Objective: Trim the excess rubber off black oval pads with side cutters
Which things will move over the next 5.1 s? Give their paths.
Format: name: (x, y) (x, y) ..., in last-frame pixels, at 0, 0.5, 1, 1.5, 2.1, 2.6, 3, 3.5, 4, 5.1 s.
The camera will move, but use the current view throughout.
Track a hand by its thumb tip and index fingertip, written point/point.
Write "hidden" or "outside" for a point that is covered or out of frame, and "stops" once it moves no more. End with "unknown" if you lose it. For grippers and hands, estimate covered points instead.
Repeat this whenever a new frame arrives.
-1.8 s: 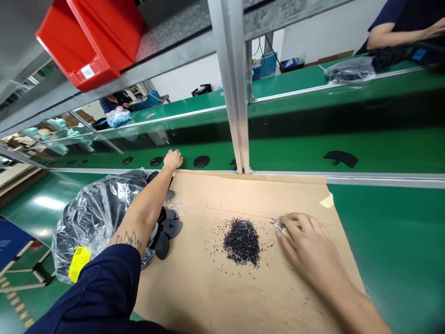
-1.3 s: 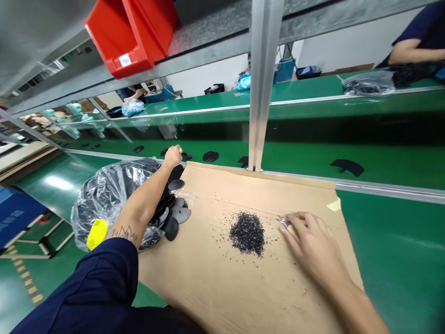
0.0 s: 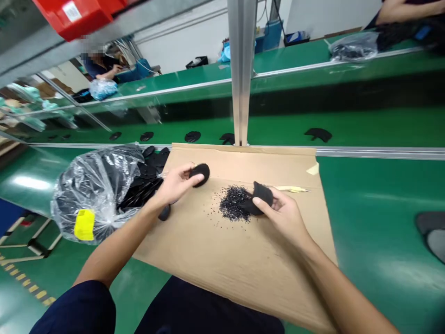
yellow-handled side cutters: (282, 189) (282, 189) (282, 189) (282, 189) (282, 189) (282, 189) (282, 189) (273, 195) (260, 197) (252, 210)
black crescent pad piece: (260, 199) (249, 203) (241, 204) (244, 205) (238, 206) (238, 211) (232, 205) (225, 199) (226, 198) (230, 203)
black oval disc: (200, 174) (237, 204) (231, 207) (232, 210) (228, 210) (230, 214) (225, 211) (220, 206) stops
left hand: (202, 174)/(198, 176) (239, 204)/(238, 194) (238, 204)/(240, 201) (241, 209)/(242, 202) (239, 213)/(241, 205) (241, 216)/(242, 206) (239, 213)/(242, 199) (234, 206)/(234, 196) (235, 207)/(235, 195) (235, 212)/(237, 201)
right hand: (253, 197)/(252, 189) (242, 208)/(247, 204) (238, 208)/(245, 208) (244, 207)/(245, 211) (242, 212)/(240, 211) (242, 213)/(241, 216) (239, 213)/(238, 204) (262, 197)/(266, 185) (257, 197)/(255, 193) (247, 213)/(243, 199)

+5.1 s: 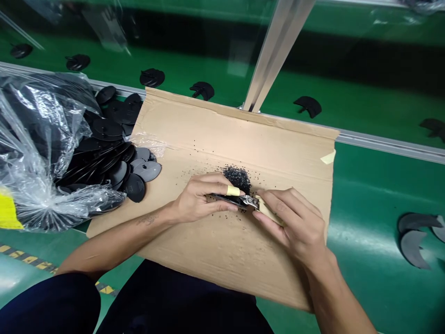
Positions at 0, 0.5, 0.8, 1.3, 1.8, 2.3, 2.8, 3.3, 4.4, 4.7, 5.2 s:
yellow-handled side cutters: (263, 207) (263, 206) (263, 204) (266, 209) (278, 213) (272, 209) (270, 210) (267, 211) (286, 181) stops
black crescent pad piece: (239, 203) (238, 200) (239, 201) (238, 202) (243, 202) (248, 210) (249, 212) (248, 215) (218, 73) (210, 78) (210, 78)
black oval disc: (223, 199) (221, 197) (223, 199) (223, 196) (229, 199) (231, 203) (231, 205) (233, 207) (212, 74) (203, 79) (203, 79)
black crescent pad piece: (202, 89) (202, 89) (202, 89) (202, 89) (202, 89) (202, 89) (202, 89) (202, 89) (202, 89) (202, 89) (170, 43)
left hand: (240, 208)/(245, 194) (241, 206)/(242, 188) (242, 208)/(247, 188) (243, 198)/(239, 189) (230, 196)/(243, 192) (230, 201)/(244, 194) (234, 204)/(246, 197) (234, 206)/(247, 201) (223, 74)/(224, 72) (219, 84)/(214, 81) (184, 70)/(177, 65)
right hand: (254, 208)/(254, 192) (255, 207)/(251, 194) (256, 203)/(251, 192) (250, 206)/(256, 195) (265, 206)/(263, 195) (265, 200)/(260, 189) (266, 200)/(260, 191) (266, 202)/(254, 194) (283, 179)/(280, 171) stops

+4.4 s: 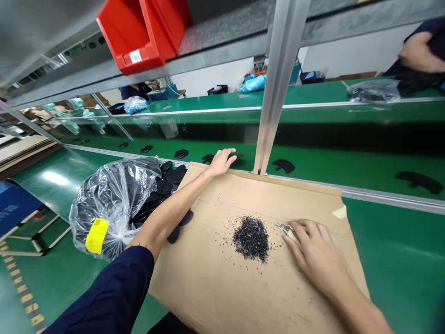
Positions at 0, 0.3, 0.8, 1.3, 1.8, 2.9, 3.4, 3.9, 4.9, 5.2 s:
black crescent pad piece: (208, 159) (208, 159) (206, 157) (258, 255) (268, 243) (273, 248) (265, 254) (258, 257) (256, 263) (258, 263)
black oval disc: hidden hidden hidden hidden (180, 214) (256, 245) (246, 249) (243, 254) (243, 259) (240, 257)
left hand: (234, 156)/(235, 154) (232, 159)/(229, 157) (210, 153)/(206, 151) (244, 243)/(250, 245) (177, 208)/(178, 211) (244, 246)/(258, 235) (253, 251)/(249, 249) (254, 259)/(258, 244) (251, 260)/(259, 250) (255, 274)/(259, 249)
right hand: (286, 230)/(285, 224) (289, 230)/(288, 222) (287, 231)/(287, 222) (265, 254)/(252, 235) (262, 239)/(260, 237) (263, 245)/(266, 246) (257, 250)/(261, 259) (260, 257)/(253, 254) (258, 257)/(253, 263) (256, 260)/(252, 259)

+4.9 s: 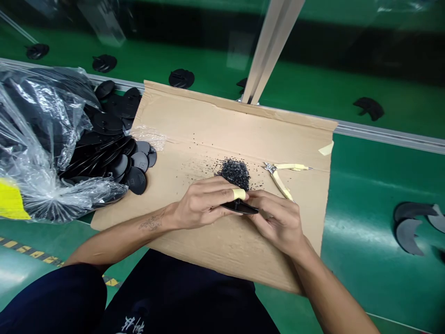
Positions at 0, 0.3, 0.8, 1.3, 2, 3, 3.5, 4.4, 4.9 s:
yellow-handled side cutters: (280, 173) (280, 173) (277, 173) (263, 197) (261, 199) (262, 206) (265, 195) (264, 196) (275, 174)
black crescent pad piece: (246, 208) (249, 208) (235, 190) (236, 192) (238, 194) (237, 191) (247, 197) (250, 201) (233, 156)
black oval disc: (231, 205) (228, 204) (221, 191) (222, 190) (223, 191) (224, 190) (229, 192) (232, 196) (219, 151)
left hand: (241, 207)/(252, 197) (246, 223)/(253, 195) (239, 197)/(242, 183) (238, 198)/(243, 182) (239, 201)/(242, 186) (236, 196)/(239, 185) (225, 187)/(241, 183) (228, 195)/(241, 188) (217, 150)/(222, 152)
right hand: (247, 201)/(242, 208) (246, 205)/(241, 204) (272, 176)/(277, 162) (255, 198)/(253, 179) (252, 198)/(250, 184) (249, 199)/(246, 192) (261, 188)/(255, 179) (266, 185)/(256, 183) (270, 176)/(268, 168)

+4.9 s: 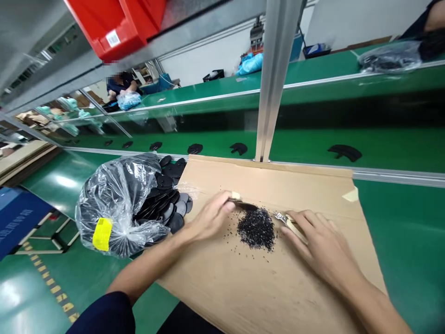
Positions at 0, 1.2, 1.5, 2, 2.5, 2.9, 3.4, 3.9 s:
yellow-handled side cutters: (291, 224) (300, 227) (295, 223) stops
black crescent pad piece: (247, 207) (223, 160) (218, 151) stops
black oval disc: (236, 203) (218, 160) (214, 152) stops
black crescent pad piece: (239, 148) (242, 143) (264, 237) (284, 232) (279, 237) (280, 245) (278, 243) (277, 244)
black oval disc: hidden hidden hidden (184, 204) (238, 214) (260, 237) (256, 237) (256, 241)
left hand: (235, 203)/(240, 204) (238, 144)/(238, 144) (252, 220)/(250, 221) (186, 199)/(185, 200) (227, 210)/(233, 210) (248, 228)/(259, 232) (265, 239)/(260, 230) (265, 241)/(264, 228)
right hand: (286, 225)/(285, 218) (294, 225)/(295, 221) (274, 242)/(265, 221) (274, 232)/(269, 218) (270, 238)/(263, 219) (274, 244)/(264, 227) (264, 238)/(265, 233) (269, 237)/(265, 240)

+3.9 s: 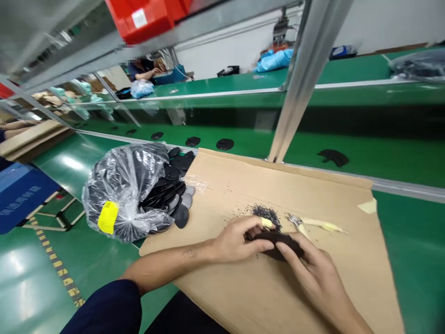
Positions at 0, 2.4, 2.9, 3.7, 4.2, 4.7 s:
black crescent pad piece: (286, 246) (281, 247) (282, 247) (278, 250) stops
black oval disc: (263, 240) (260, 242) (261, 243) (258, 246) (259, 248) (258, 250)
right hand: (278, 238)/(272, 241) (275, 247)/(273, 246) (274, 247)/(273, 246) (276, 250)/(270, 248) (275, 252)/(265, 248) (276, 253)/(265, 249)

